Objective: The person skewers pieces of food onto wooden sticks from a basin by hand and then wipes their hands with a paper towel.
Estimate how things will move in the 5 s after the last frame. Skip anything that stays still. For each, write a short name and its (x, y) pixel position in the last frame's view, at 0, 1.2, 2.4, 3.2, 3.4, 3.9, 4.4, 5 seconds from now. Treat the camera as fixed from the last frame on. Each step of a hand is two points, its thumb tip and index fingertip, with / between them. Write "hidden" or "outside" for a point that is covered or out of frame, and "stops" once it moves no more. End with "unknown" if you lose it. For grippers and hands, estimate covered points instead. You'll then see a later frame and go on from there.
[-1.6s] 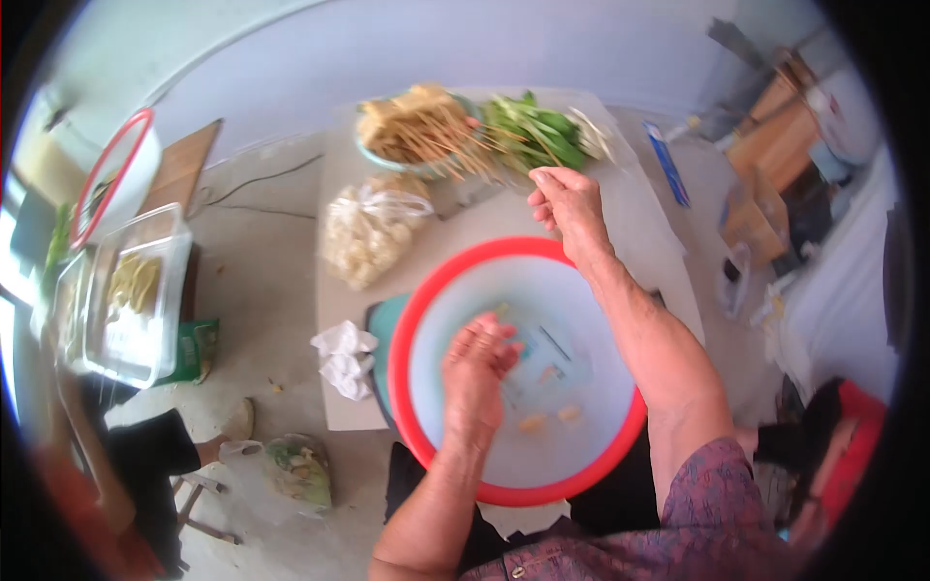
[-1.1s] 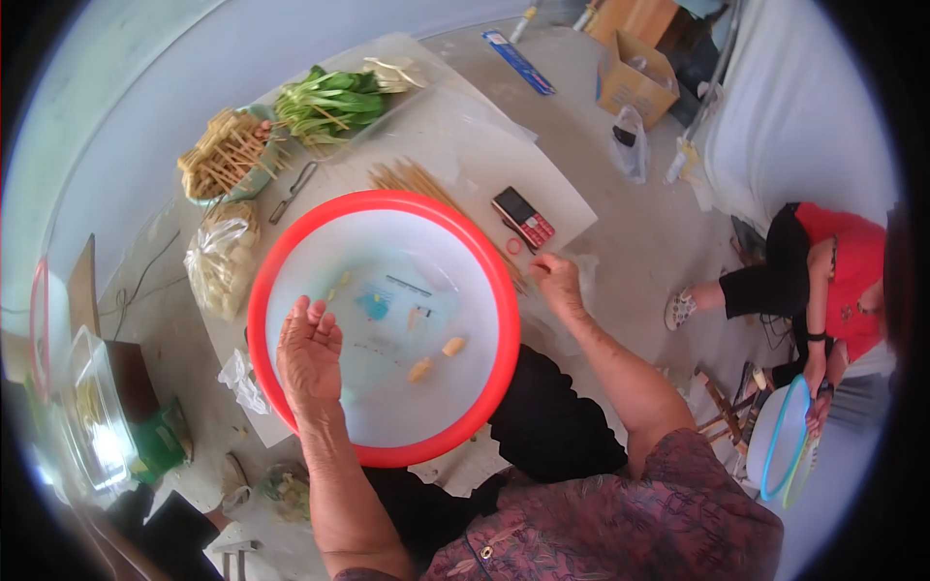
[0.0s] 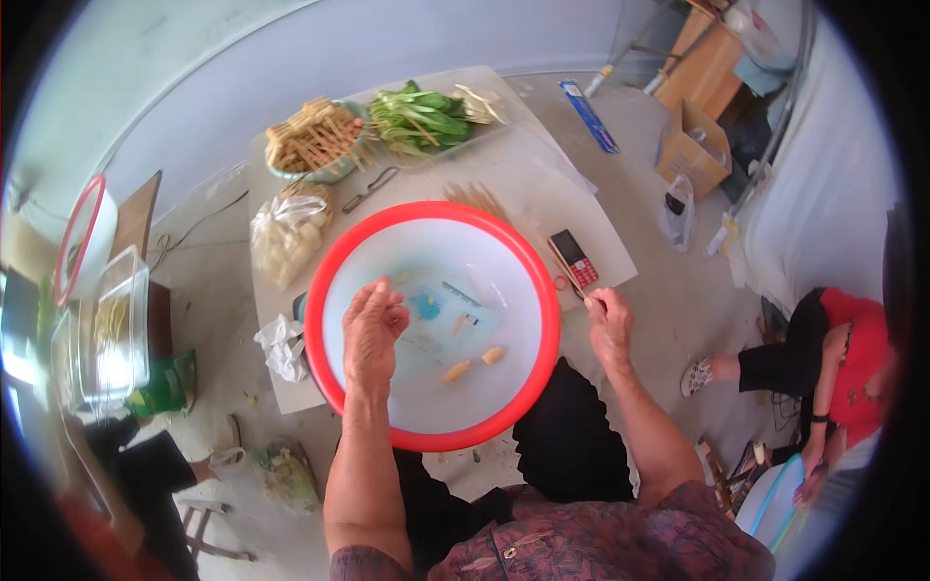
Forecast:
wooden skewer stick: (570, 276) (522, 279) (501, 288) (526, 261) (529, 257) (529, 255) (524, 259) (510, 263)
beige tofu roll piece: (456, 372) (456, 372) (434, 369) (428, 295) (423, 298) (421, 292) stops
left hand: (377, 284)/(384, 283) (342, 286)/(356, 287) (358, 288)/(364, 287) (429, 297)/(427, 292) (419, 293)/(424, 290) (411, 287)/(420, 278) (417, 284)/(424, 278) (410, 281)/(416, 280)
right hand: (588, 302)/(592, 300) (493, 285)/(495, 302) (490, 277)/(490, 302) (539, 238)/(522, 263) (548, 235)/(530, 257) (551, 234)/(533, 254) (545, 238)/(530, 257) (529, 246)/(513, 262)

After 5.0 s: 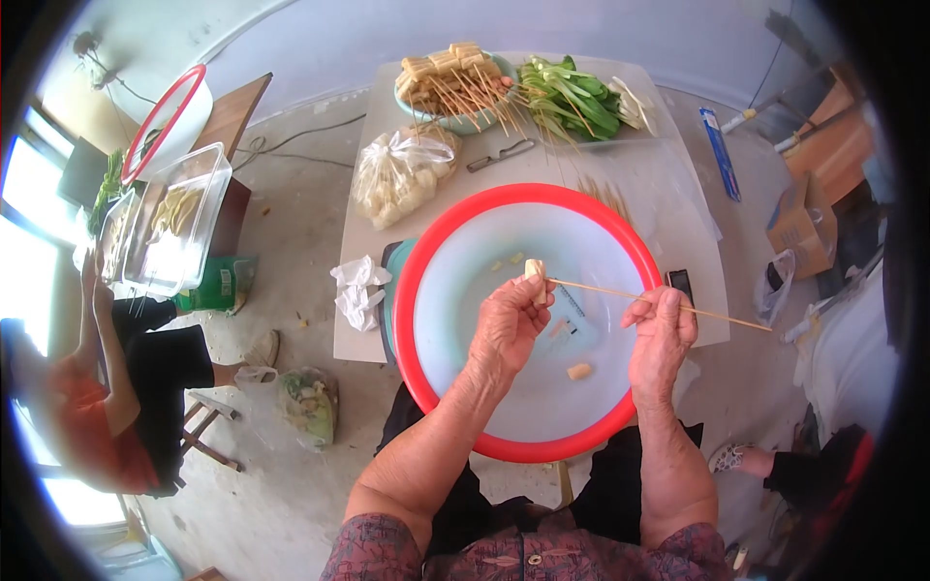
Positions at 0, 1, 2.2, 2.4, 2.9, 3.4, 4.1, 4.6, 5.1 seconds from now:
wooden skewer stick: (651, 301) (685, 297) (642, 249) (618, 238) (590, 245) (600, 239) (649, 244) (651, 242) (636, 243)
beige tofu roll piece: (536, 280) (625, 272) (578, 226) (554, 219) (503, 232) (522, 211) (584, 192) (588, 195) (570, 199)
beige tofu roll piece: (580, 370) hidden (522, 239) (489, 231) (465, 230) (469, 218) (490, 211) (507, 206) (500, 209)
left hand: (536, 276)/(541, 276) (585, 368)/(604, 349) (523, 243)/(520, 237) (494, 234)/(495, 231) (464, 237)/(464, 233) (462, 226)/(460, 220) (479, 212)/(484, 208) (497, 211)/(496, 207) (491, 214)/(488, 207)
right hand: (677, 291)/(652, 299) (698, 283)/(671, 292) (680, 240)/(654, 248) (667, 231)/(639, 240) (619, 237)/(597, 245) (617, 228)/(594, 239) (634, 225)/(618, 235) (645, 228)/(628, 233) (637, 230)/(619, 238)

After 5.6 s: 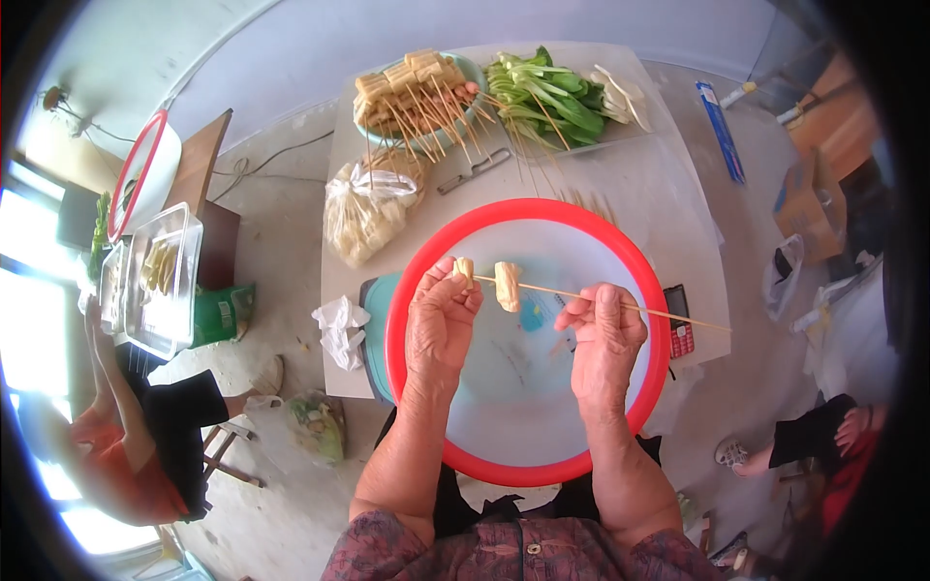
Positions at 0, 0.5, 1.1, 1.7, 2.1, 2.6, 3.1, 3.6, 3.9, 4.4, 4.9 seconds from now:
wooden skewer stick: (596, 301) (589, 303) (569, 309) (488, 320) (566, 243) (597, 225) (579, 223) (580, 224) (572, 228) (559, 229) (555, 229)
beige tofu roll piece: (507, 286) (497, 287) (479, 288) (402, 278) (540, 146) (591, 143) (574, 149) (573, 154) (562, 156) (549, 160) (544, 162)
beige tofu roll piece: (464, 272) (465, 274) (457, 277) (384, 264) (539, 123) (593, 121) (575, 127) (575, 133) (566, 136) (552, 139) (546, 140)
skewer loaded with tofu rolls: hidden hidden hidden hidden hidden (451, 99) (446, 98) (416, 71) (360, 80) (408, 65) (442, 90)
left hand: (458, 277)/(453, 263) (463, 281)/(455, 265) (470, 281)/(463, 258) (401, 264)/(388, 246) (426, 221)/(421, 212) (468, 150)/(469, 149) (457, 130)/(461, 134) (407, 94)/(407, 89) (417, 103)/(417, 105) (439, 119)/(441, 118) (460, 128)/(464, 131)
right hand: (613, 287)/(589, 295) (600, 289)/(576, 297) (577, 297)/(555, 303) (520, 339)/(525, 329) (567, 295)/(556, 304) (598, 285)/(580, 290) (585, 288)/(567, 295) (583, 293)/(566, 298) (577, 295)/(559, 300) (565, 299)/(550, 303) (563, 300)/(548, 304)

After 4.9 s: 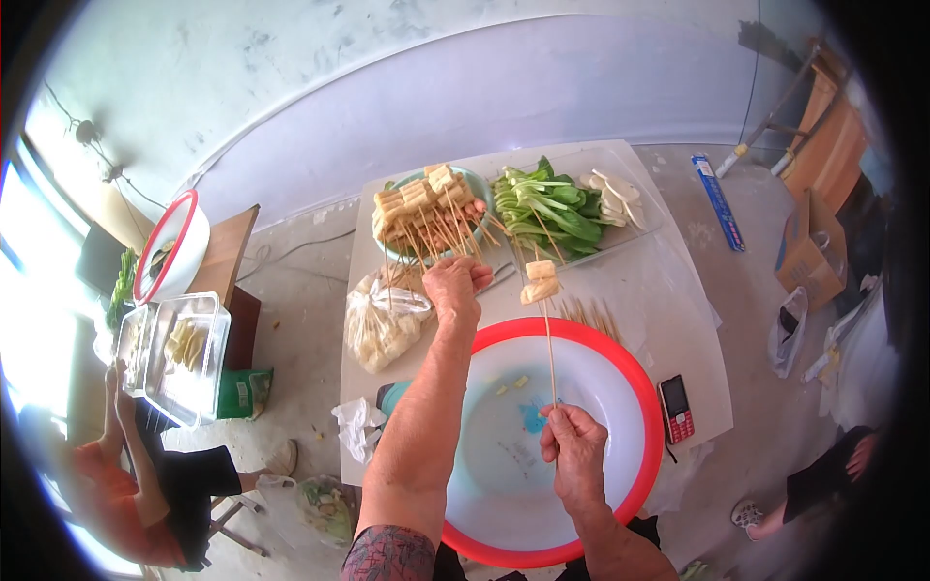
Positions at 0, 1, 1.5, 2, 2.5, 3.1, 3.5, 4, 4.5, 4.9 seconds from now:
wooden skewer stick: (549, 350) (450, 422) (420, 431) (409, 440) (414, 438) (410, 441) (403, 444) (391, 342) (420, 235) (425, 238)
beige tofu roll piece: (539, 290) (428, 354) (424, 369) (419, 385) (407, 393) (379, 392) (364, 392) (385, 277) (418, 180) (432, 183)
beige tofu roll piece: (541, 270) (418, 340) (409, 359) (401, 370) (392, 377) (364, 381) (346, 383) (369, 265) (409, 174) (422, 176)
left hand: (468, 255)/(472, 257) (411, 376)/(415, 365) (402, 382)/(408, 376) (396, 382)/(402, 376) (380, 384)/(385, 374) (356, 386)/(360, 378) (336, 386)/(342, 377) (328, 385)/(336, 376) (342, 384)/(349, 376) (348, 382)/(356, 374)
right hand: (556, 411)/(543, 414) (487, 455)/(479, 458) (481, 464)/(478, 470) (473, 471)/(470, 476) (473, 475)/(470, 478) (485, 473)/(483, 464) (499, 475)/(489, 466) (499, 398)/(497, 397) (479, 257)/(480, 263) (460, 260)/(468, 262)

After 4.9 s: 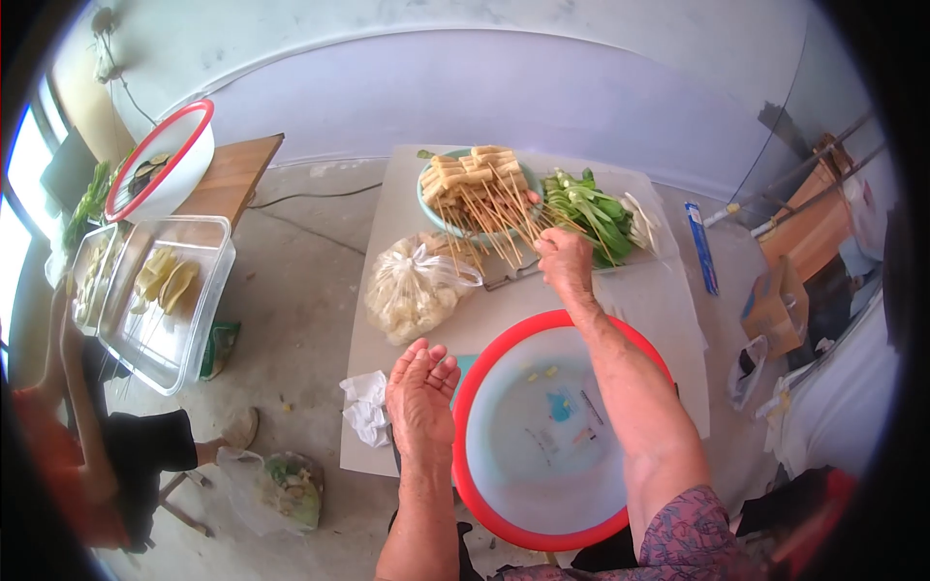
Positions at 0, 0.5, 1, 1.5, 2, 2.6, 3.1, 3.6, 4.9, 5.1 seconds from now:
red-rimmed white basin: (567, 428) (567, 428) (568, 433) (578, 447) (576, 457) (563, 440) stops
small yellow food scraps: (542, 373) (542, 373) (542, 373) (542, 373) (542, 373) (542, 373) (541, 394) (541, 418) hidden hidden
left hand: (421, 351)/(421, 344) (441, 349)/(444, 349) (444, 365)/(444, 361) (441, 484)/(445, 474) (523, 449)/(519, 436) (496, 418)/(492, 406) (510, 417)/(510, 409) (523, 422)/(539, 425) (196, 518)/(214, 509) (208, 511)/(225, 503)
right hand: (536, 243)/(541, 247) (563, 369)/(563, 365) (566, 530)/(570, 521) (571, 555)/(586, 543) (592, 534)/(594, 528) (543, 391)/(550, 381) (526, 395)/(526, 395) (549, 459)/(543, 450) (598, 466)/(593, 454) (598, 471)/(593, 461)

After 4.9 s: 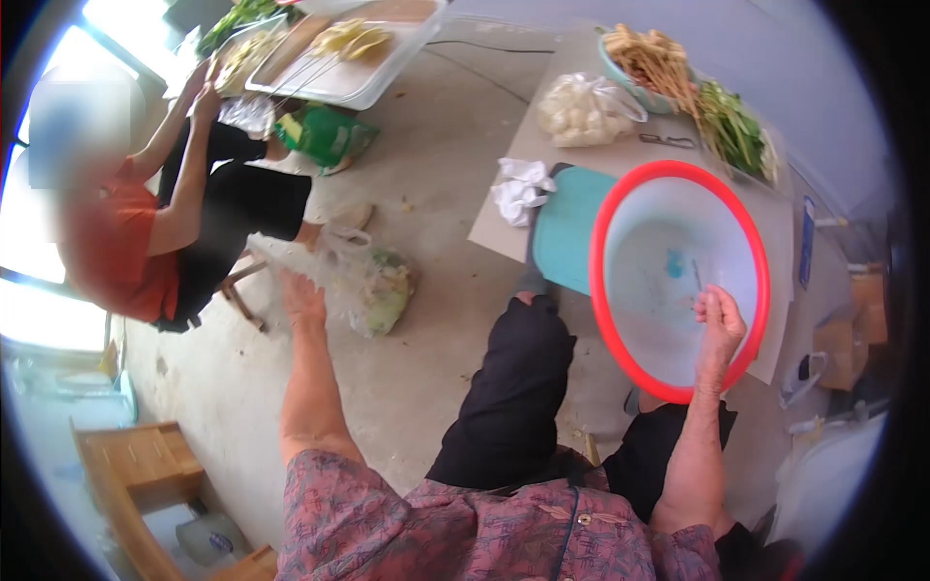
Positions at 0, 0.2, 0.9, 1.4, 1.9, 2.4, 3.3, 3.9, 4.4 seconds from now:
crumpled white paper towel: (520, 190) (520, 190) (533, 173) (581, 166) (715, 276) hidden hidden hidden (728, 269)
left hand: (277, 271)/(297, 275) (298, 262)/(315, 268) (555, 219)/(554, 198) (593, 193)/(583, 173) (741, 269)/(720, 238) (724, 233)/(707, 237) (750, 281)/(738, 251) (715, 279)/(711, 287) (714, 309)/(724, 289)
right hand: (714, 294)/(711, 285) (715, 295)/(711, 288) (703, 301)/(699, 293) (709, 292)/(713, 279) (717, 282)/(720, 269) (693, 278)/(697, 266) (709, 262)/(722, 248) (738, 264)/(728, 249) (754, 261)/(751, 246)

